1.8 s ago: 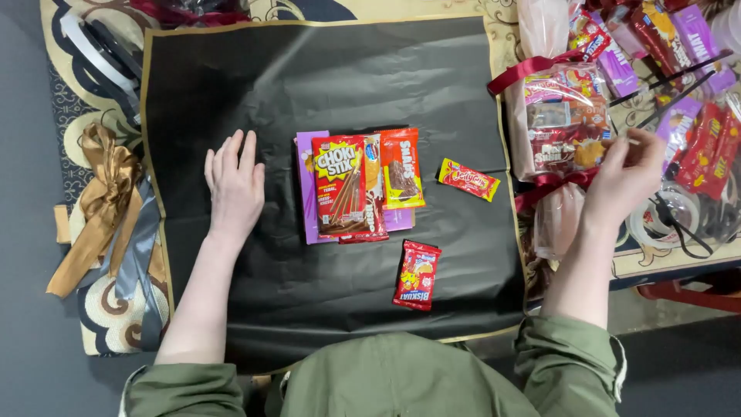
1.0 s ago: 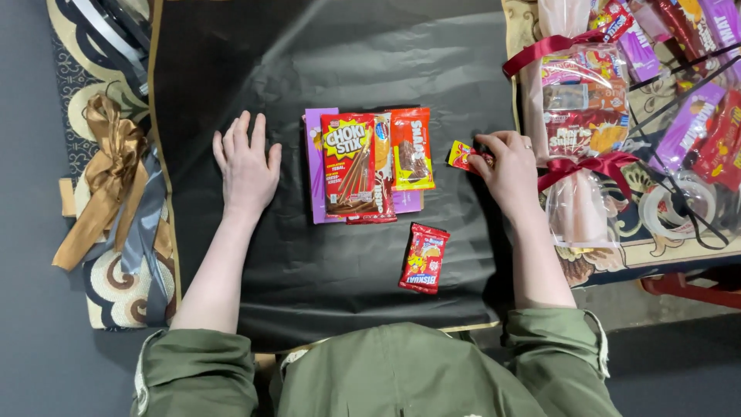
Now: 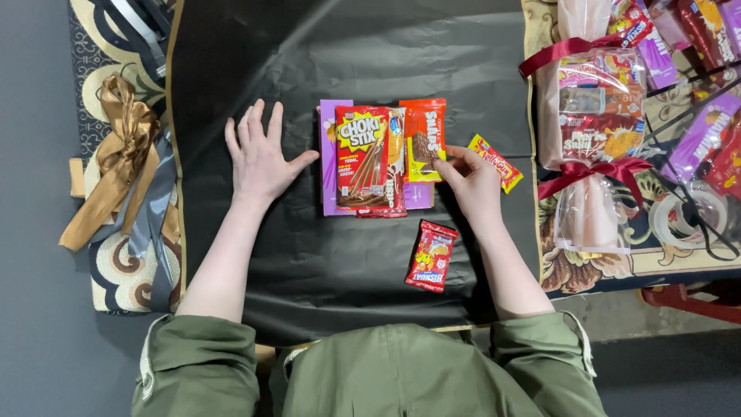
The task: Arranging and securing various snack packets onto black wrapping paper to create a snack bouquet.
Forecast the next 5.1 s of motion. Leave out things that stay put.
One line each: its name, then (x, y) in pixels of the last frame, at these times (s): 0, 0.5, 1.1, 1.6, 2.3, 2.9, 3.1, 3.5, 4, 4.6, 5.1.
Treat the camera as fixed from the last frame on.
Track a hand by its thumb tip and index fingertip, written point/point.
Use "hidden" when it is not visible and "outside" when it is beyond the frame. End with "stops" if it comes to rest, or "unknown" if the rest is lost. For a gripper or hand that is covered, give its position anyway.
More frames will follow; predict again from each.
small red and yellow JellyGum packet: (496, 163) (496, 163) (496, 163) (496, 163) (488, 165) (468, 190) (451, 203) (415, 211) (417, 218) (432, 218) (433, 222)
left hand: (321, 158)/(278, 106) (321, 158)/(277, 106) (321, 159)/(277, 105) (322, 159)/(278, 105) (322, 158)/(278, 104) (285, 129)/(273, 111) (305, 135)/(310, 131) (410, 190)/(411, 187) (412, 199)/(398, 176) (420, 228)/(409, 219) (421, 229)/(413, 216)
right hand: (437, 165)/(446, 151) (433, 160)/(443, 152) (435, 167)/(443, 159) (433, 167)/(443, 159) (490, 167)/(498, 161) (459, 186)/(467, 176) (447, 190)/(456, 184) (415, 203)/(417, 183) (428, 200)/(438, 177) (441, 196)/(442, 199) (432, 196)/(435, 193)

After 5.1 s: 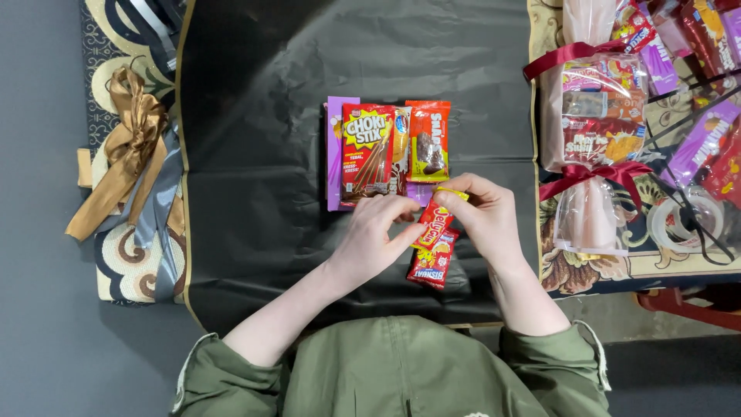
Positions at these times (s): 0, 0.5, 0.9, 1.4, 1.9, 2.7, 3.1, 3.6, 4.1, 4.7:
small red and yellow JellyGum packet: (438, 219) (414, 204) (419, 209) (419, 196) (417, 208) (421, 201) (421, 200) (425, 192) (473, 190) (433, 201)
left hand: (425, 226)/(418, 213) (408, 187)/(401, 183) (411, 188)/(419, 177) (416, 187)/(422, 176) (415, 181)/(410, 183) (409, 179)/(404, 187) (411, 182)/(408, 188) (410, 180)/(407, 182) (393, 194)/(395, 184) (387, 211)/(395, 186)
right hand: (436, 194)/(439, 191) (436, 194)/(445, 181) (434, 189)/(434, 170) (438, 185)/(434, 173) (422, 198)/(430, 169) (417, 197)/(421, 171) (423, 190)/(420, 177) (422, 194)/(423, 173) (472, 187)/(475, 177) (428, 201)/(448, 189)

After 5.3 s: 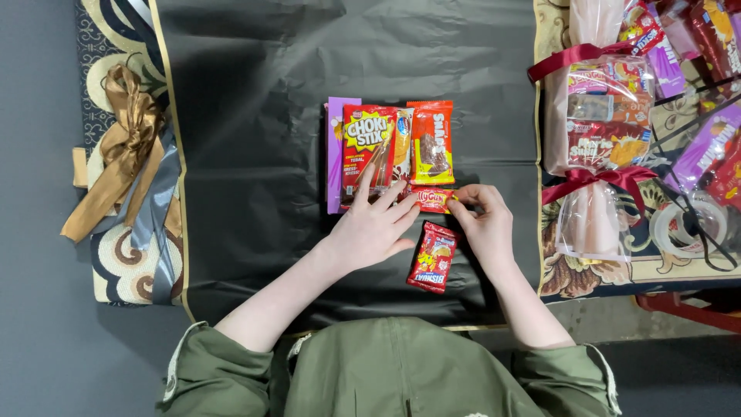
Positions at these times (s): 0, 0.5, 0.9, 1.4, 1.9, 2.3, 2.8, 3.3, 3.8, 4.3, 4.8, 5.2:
left hand: (415, 244)/(418, 208) (417, 245)/(415, 205) (417, 244)/(415, 204) (364, 183)/(371, 162) (332, 173)/(328, 155) (334, 174)/(329, 156) (328, 171)/(326, 165) (332, 170)/(330, 167) (335, 179)/(331, 161) (335, 187)/(331, 158) (328, 182)/(325, 156) (316, 167)/(296, 135)
right hand: (451, 201)/(459, 196) (459, 186)/(462, 167) (444, 179)/(452, 155) (455, 174)/(459, 155) (457, 172)/(455, 156) (450, 174)/(449, 156) (452, 173)/(450, 158) (450, 165)/(448, 152) (444, 172)/(453, 142) (385, 202)/(379, 174) (414, 195)/(402, 182) (439, 261)/(432, 250)

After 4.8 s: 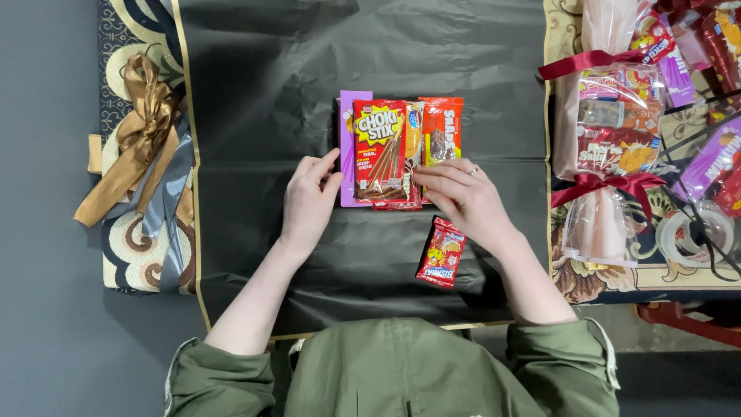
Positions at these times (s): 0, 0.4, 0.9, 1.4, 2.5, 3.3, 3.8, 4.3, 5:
small red Biskuat packet: (442, 251) (441, 260) (505, 175) (491, 157) (487, 137) (487, 136) (488, 137) (495, 131) (430, 141)
red Choki Stix packet: (380, 149) (380, 149) (380, 149) (380, 149) (380, 149) (367, 147) stops
purple snack pack: (347, 148) (357, 97) stops
left hand: (339, 177)/(337, 151) (327, 163)/(309, 130) (326, 162)/(309, 129) (327, 162)/(310, 129) (348, 165)/(335, 129) (376, 189)/(368, 134) (373, 193)/(363, 140) stops
right hand: (425, 191)/(414, 179) (445, 260)/(439, 249) (507, 172)/(519, 165) (503, 154)/(503, 146) (500, 144)/(511, 133) (481, 155)/(506, 130) (480, 155)/(508, 132) (487, 152)/(509, 134) (439, 166)/(449, 140)

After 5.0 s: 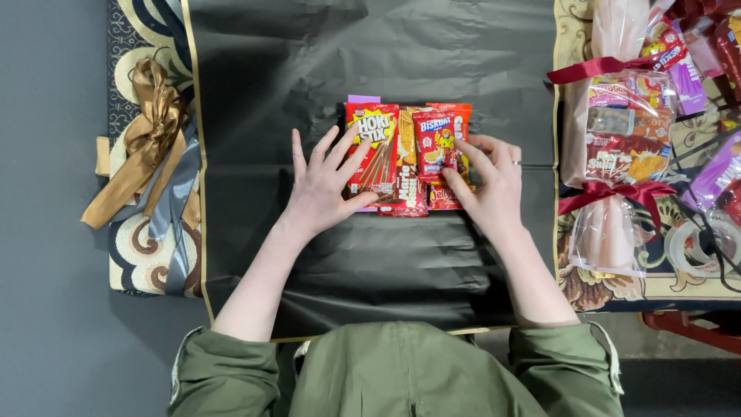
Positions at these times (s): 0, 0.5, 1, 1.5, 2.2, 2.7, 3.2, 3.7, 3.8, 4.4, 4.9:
black tape dispenser: (175, 14) (175, 14) (175, 14) (175, 14) (175, 14) (175, 14) (166, 14) (160, 16) (151, 14) (129, 27) (129, 27)
left hand: (376, 195)/(369, 143) (373, 194)/(369, 145) (374, 194)/(372, 147) (372, 193)/(363, 141) (322, 169)/(302, 128) (315, 160)/(296, 124) (182, 87)/(187, 61) (186, 89)/(175, 64) (174, 89)/(164, 64) (122, 85)/(128, 56) (117, 45)/(85, 74)
right hand: (445, 171)/(456, 144) (440, 182)/(447, 150) (435, 180)/(432, 149) (477, 161)/(474, 138) (487, 159)/(497, 134) stops

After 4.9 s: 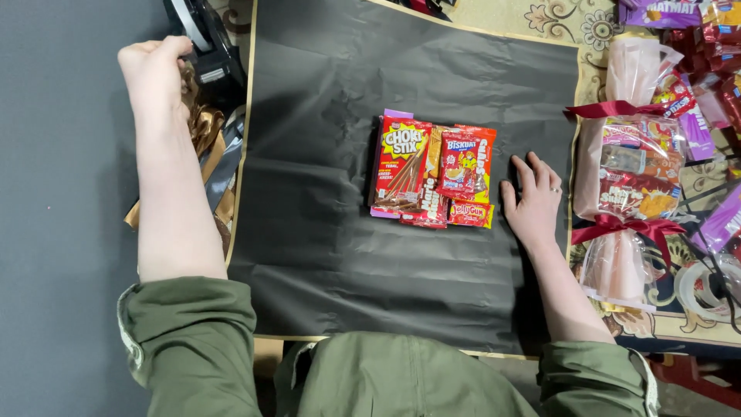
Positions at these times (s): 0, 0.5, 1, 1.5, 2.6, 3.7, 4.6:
strip of clear tape: hidden (225, 117) (268, 178) (278, 198) (278, 186) (389, 143) (450, 149)
left hand: (189, 50)/(160, 71) (245, 157)/(240, 173) (291, 218)/(290, 228) (213, 102)/(231, 110) (227, 82)/(225, 88) (283, 86)/(274, 80) (357, 137)/(352, 134)
right hand: (506, 184)/(515, 160) (466, 171)/(463, 159) (296, 229)/(298, 228) (304, 255)/(308, 260) (317, 266)/(319, 270) (508, 186)/(506, 190) (543, 155)/(546, 165)

